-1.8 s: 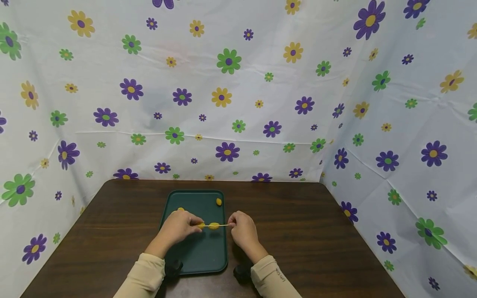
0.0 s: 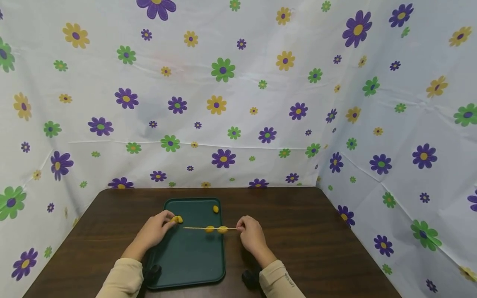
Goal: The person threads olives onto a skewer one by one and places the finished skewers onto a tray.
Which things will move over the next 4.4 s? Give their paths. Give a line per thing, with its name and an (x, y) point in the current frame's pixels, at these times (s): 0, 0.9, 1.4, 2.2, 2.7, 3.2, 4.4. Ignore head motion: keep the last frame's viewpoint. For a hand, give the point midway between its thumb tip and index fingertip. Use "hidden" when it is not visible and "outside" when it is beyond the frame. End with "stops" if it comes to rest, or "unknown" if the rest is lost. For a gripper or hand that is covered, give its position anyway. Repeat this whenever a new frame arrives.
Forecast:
yellow olive: (175, 219) (177, 229) (178, 230) (182, 232) (183, 233) stops
left hand: (172, 225) (175, 233) (178, 234) (181, 236) (183, 234) (186, 236) (188, 237)

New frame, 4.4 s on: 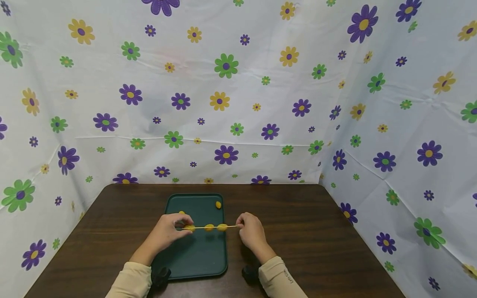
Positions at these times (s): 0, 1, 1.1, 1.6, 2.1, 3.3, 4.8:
wooden skewer: (212, 227) (210, 227) (210, 227) (210, 228) (209, 228) (222, 223) (219, 224)
yellow olive: (209, 227) (207, 228) (207, 228) (207, 229) (206, 228) (219, 224) (215, 225)
yellow olive: (189, 228) (192, 228) (192, 228) (193, 229) (194, 228) (208, 223) (205, 225)
left hand: (191, 232) (194, 233) (194, 233) (195, 233) (195, 233) (180, 215) (181, 225)

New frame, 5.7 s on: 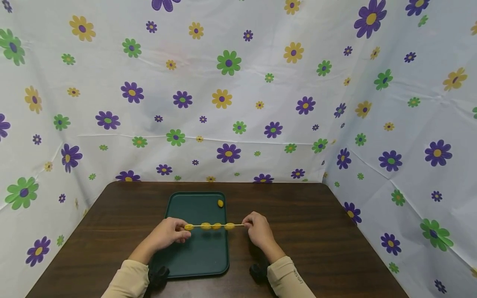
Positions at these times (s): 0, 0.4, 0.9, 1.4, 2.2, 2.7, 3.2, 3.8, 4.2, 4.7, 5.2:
wooden skewer: (219, 225) (219, 225) (217, 226) (217, 227) (214, 223) (207, 227) (208, 231) (203, 232) (205, 225) stops
yellow olive: (230, 226) (229, 226) (227, 227) (228, 227) (224, 225) (216, 229) (217, 230) (221, 230) stops
yellow olive: (216, 226) (216, 226) (214, 227) (214, 227) (212, 224) hidden hidden hidden (202, 225) (204, 227) (206, 229)
yellow olive: (189, 227) (189, 225) (191, 226) (193, 227) (190, 223) (178, 228) (177, 234) (175, 234) hidden hidden hidden
left hand: (189, 234) (189, 233) (192, 233) (194, 233) (192, 224) (215, 232) (218, 235) (219, 235) (208, 229) (203, 231) (205, 233)
right hand: (244, 227) (243, 228) (242, 228) (243, 229) (238, 227) (230, 230) (229, 231) (226, 233) (230, 228) stops

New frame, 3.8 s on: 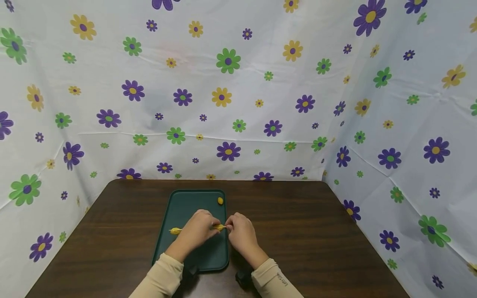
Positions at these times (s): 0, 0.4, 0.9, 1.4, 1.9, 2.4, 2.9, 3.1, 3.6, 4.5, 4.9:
yellow olive: hidden (203, 222) (204, 224) (207, 226) (209, 226) (210, 227) (213, 226) (213, 227) (214, 228) (211, 228) (215, 226)
yellow olive: hidden hidden hidden hidden hidden hidden (194, 226) (194, 227) (197, 227) (201, 228) (205, 225)
yellow olive: (175, 231) hidden hidden hidden hidden hidden hidden hidden hidden hidden (185, 226)
left hand: (219, 232) (208, 226) (203, 228) (206, 230) (208, 231) (207, 231) (193, 229) (194, 231) (196, 231) (199, 231) (182, 229)

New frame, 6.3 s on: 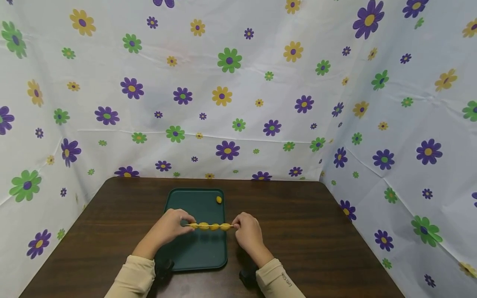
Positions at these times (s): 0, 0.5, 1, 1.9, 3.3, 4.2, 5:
wooden skewer: (209, 225) (209, 224) (212, 222) (229, 219) (243, 218) (240, 217) (235, 217)
yellow olive: (225, 226) (225, 225) (228, 223) (245, 221) (259, 222) (256, 221) (251, 220)
yellow olive: (215, 227) (214, 225) (218, 222) (235, 220) (249, 221) (246, 219) (241, 219)
yellow olive: (203, 226) (203, 225) (207, 222) (225, 219) (239, 217) (237, 216) (232, 217)
yellow olive: (193, 226) (193, 225) (197, 221) (216, 218) (229, 215) (228, 215) (223, 215)
yellow olive: (219, 199) (219, 199) (219, 199) (219, 199) (214, 206) (209, 209) (207, 211)
left hand: (193, 230) (193, 229) (196, 226) (198, 201) (212, 208) (207, 212) (206, 213)
right hand: (234, 229) (233, 227) (236, 225) (253, 223) (267, 225) (264, 223) (260, 223)

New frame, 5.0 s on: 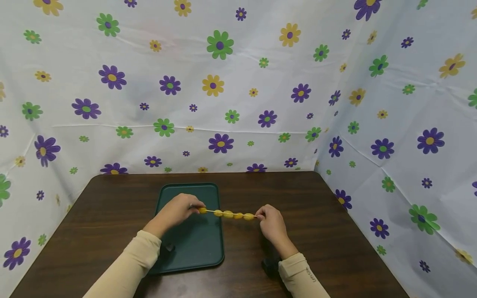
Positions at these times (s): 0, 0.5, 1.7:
wooden skewer: (232, 214) (226, 215) (210, 213)
yellow olive: (248, 217) (244, 216) (221, 219)
yellow olive: (238, 216) (233, 215) (213, 215)
yellow olive: (228, 214) (223, 214) (206, 211)
yellow olive: (218, 213) (212, 213) (199, 206)
yellow olive: (202, 210) (202, 212) (193, 202)
left hand: (200, 212) (201, 213) (164, 210)
right hand: (257, 219) (252, 218) (229, 225)

